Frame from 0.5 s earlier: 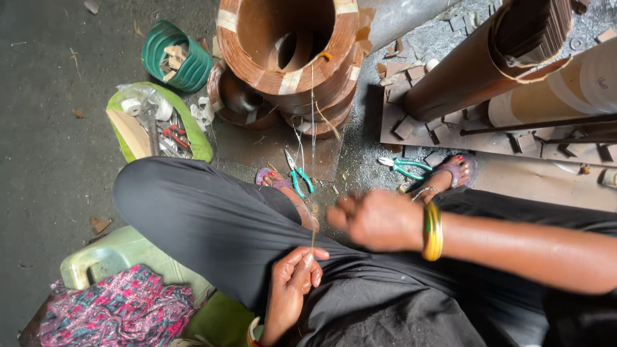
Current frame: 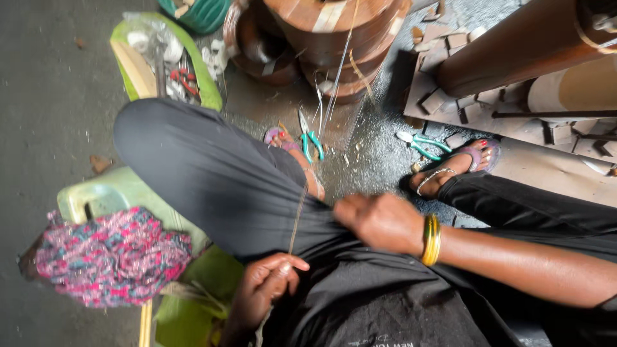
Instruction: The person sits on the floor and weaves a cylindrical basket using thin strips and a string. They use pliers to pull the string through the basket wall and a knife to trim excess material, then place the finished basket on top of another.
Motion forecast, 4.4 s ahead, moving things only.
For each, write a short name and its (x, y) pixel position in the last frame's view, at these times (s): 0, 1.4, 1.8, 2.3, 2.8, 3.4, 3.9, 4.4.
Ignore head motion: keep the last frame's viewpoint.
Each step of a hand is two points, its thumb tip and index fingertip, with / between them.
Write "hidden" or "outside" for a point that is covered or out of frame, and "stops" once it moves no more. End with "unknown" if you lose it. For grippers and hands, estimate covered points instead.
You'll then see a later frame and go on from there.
steel knife: hidden (289, 326) (374, 163) (342, 119) (355, 113) (342, 108) (345, 106) (353, 100)
thin tan string: (298, 217) (317, 217) (286, 222) (301, 216) (284, 192) (311, 174) (305, 171) (330, 120)
left hand: (285, 265)/(303, 268) (270, 325)/(275, 323) (216, 285)/(240, 264) (273, 299)/(279, 321) (194, 336)/(189, 326) (307, 190)/(319, 202) outside (318, 134)/(321, 118)
right hand: (354, 226)/(348, 216) (316, 303)/(306, 293) (363, 187)/(362, 188) (320, 138)/(311, 139) (345, 129)/(319, 130) (321, 124)/(315, 138) (324, 123)/(319, 134) (327, 122)/(324, 126)

